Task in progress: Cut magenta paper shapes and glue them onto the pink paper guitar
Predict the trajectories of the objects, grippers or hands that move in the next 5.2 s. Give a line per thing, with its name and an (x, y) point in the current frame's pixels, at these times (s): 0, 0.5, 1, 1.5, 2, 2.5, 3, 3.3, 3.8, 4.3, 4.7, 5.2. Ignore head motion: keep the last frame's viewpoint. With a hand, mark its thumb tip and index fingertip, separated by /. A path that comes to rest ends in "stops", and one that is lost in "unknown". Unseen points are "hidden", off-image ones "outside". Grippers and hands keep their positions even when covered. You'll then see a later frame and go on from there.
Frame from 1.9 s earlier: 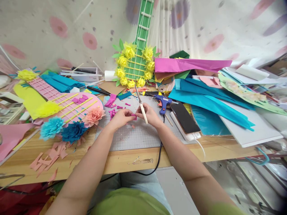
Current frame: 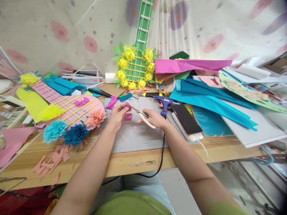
white-handled scissors: (140, 113) (143, 115) (144, 115) (144, 105) (142, 110) (149, 103) (149, 104) (142, 108) (138, 113) (140, 114) (144, 114) (145, 115)
small folded magenta paper piece: (128, 106) (129, 108) (129, 110) (128, 109) (135, 113) (136, 109) (136, 109) (124, 104) (128, 105) (129, 106) (130, 108) (131, 110)
left hand: (130, 107)/(129, 107) (131, 110)/(130, 109) (131, 112)/(130, 112) (130, 109)/(128, 108) (136, 116)/(135, 112) (139, 109)/(137, 111) (138, 110)/(137, 112) (127, 105)/(125, 106) (130, 107)/(128, 108) (131, 107)/(129, 109) (133, 108)/(131, 109) (133, 111)/(131, 111)
right hand: (138, 121)/(143, 119) (142, 122)/(147, 120) (143, 122)/(149, 121) (141, 110)/(144, 114) (136, 113)/(137, 113) (138, 109)/(144, 108) (138, 109)/(144, 108) (138, 115)/(142, 113) (135, 121)/(139, 119) (136, 119)/(140, 120) (141, 120)/(145, 120) (143, 122)/(148, 121)

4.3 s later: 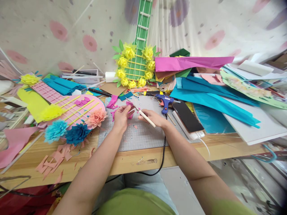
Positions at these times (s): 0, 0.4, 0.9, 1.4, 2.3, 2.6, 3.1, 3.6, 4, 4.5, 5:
white-handled scissors: (141, 112) (145, 113) (146, 114) (148, 111) (145, 114) (147, 112) (144, 114) stops
small folded magenta paper piece: (129, 105) (131, 107) (132, 109) stops
left hand: (132, 106)/(130, 108) (134, 107)/(131, 108) (133, 109)/(132, 110) stops
right hand: (137, 118)/(141, 118) (142, 119)/(146, 119) (144, 120)/(149, 120) (146, 117)/(151, 118) (144, 122)/(149, 119) (145, 118)/(150, 117) (143, 121)/(148, 118) (144, 120)/(150, 118) (144, 122)/(150, 119) stops

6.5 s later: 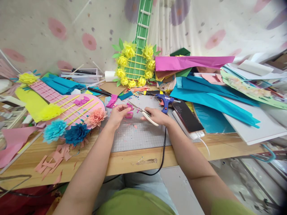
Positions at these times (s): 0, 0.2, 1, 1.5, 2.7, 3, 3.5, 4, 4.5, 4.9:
white-handled scissors: (143, 112) (142, 112) (145, 103) (144, 104) (150, 101) (145, 103) stops
small folded magenta paper piece: (130, 107) (130, 107) (137, 111) (136, 111) (110, 92) (81, 93) (79, 102) (80, 98) (79, 97) (78, 102)
left hand: (132, 109)/(130, 109) (131, 108)/(129, 108) (138, 112)/(136, 113) (137, 112)/(136, 113) (109, 89)/(108, 90) (81, 90)/(77, 92) (80, 103)/(76, 105) (79, 102)/(75, 101) (77, 98)/(76, 93) (115, 99)/(116, 100)
right hand: (141, 119)/(146, 116) (141, 119)/(146, 116) (136, 112)/(141, 110) (136, 114)/(140, 111) (149, 107)/(151, 105) (146, 110)/(148, 107) (144, 112)/(145, 109) stops

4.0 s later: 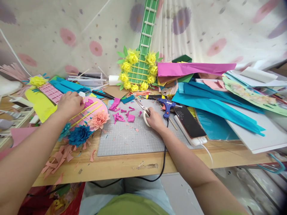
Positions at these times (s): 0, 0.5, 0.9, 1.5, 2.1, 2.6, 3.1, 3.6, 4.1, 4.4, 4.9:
small folded magenta paper piece: (131, 118) (131, 118) (131, 118) (132, 119) (137, 115) (136, 118) stops
left hand: (83, 104)/(80, 103) (82, 101)/(82, 96) (118, 102)/(119, 103) (131, 119)/(131, 117) (139, 116)/(135, 114) (135, 118)/(135, 116) (135, 118)/(135, 117) (139, 121)/(137, 118) (135, 118)/(138, 117) (137, 117)/(139, 116) (134, 116)/(136, 112)
right hand: (145, 116)/(146, 113) (146, 115)/(147, 113) (146, 114)/(147, 113) (146, 114)/(148, 112) (139, 117)/(143, 113) (141, 118)/(143, 115) (141, 118)/(143, 115) (140, 120)/(143, 115) (141, 114)/(141, 114) (142, 115)/(143, 113) (141, 116)/(144, 113)

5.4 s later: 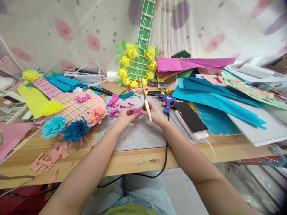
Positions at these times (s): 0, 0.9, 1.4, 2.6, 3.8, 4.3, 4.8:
white-handled scissors: (146, 102) (137, 108) (134, 111) (135, 111) (140, 111) (143, 111) (143, 105)
small folded magenta paper piece: (138, 111) (121, 102) (125, 103) (125, 103) (123, 104) (125, 104) (133, 110)
left hand: (141, 114)/(138, 112) (122, 99)/(122, 101) (128, 103)/(131, 104) (127, 104)/(126, 102) (129, 105)/(127, 106) (130, 106)/(127, 106) (136, 112)/(133, 111)
right hand: (140, 112)/(143, 108) (134, 117)/(140, 112) (129, 120)/(137, 115) (131, 119)/(137, 115) (139, 118)/(144, 116) (142, 117)/(148, 116) (139, 105)/(138, 110)

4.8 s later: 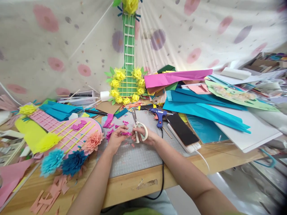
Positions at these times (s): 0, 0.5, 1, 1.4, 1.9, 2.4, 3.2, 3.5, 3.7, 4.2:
white-handled scissors: (136, 127) (135, 128) (134, 129) (134, 129) (144, 121) (142, 121) (142, 120) (141, 121) (141, 121) (135, 126)
small folded magenta paper piece: (127, 134) (129, 136) (129, 137) (129, 139) (132, 126) (129, 128) (131, 128) (131, 128) (131, 128) (122, 124)
left hand: (130, 136)/(127, 134) (131, 137)/(130, 136) (132, 139)/(130, 138) (131, 141)/(130, 140) (131, 129)/(132, 129) (131, 131)/(128, 131) (132, 131)/(129, 133) (131, 130)/(129, 131) (132, 131)/(129, 132) (123, 127)/(121, 127)
right hand: (133, 128)/(132, 131) (132, 136)/(130, 134) (132, 139)/(130, 136) (133, 140)/(131, 136) (133, 129)/(139, 124) (132, 130)/(136, 126) (133, 129)/(138, 126) (132, 130)/(137, 126) (132, 129)/(137, 126) (130, 133)/(134, 130)

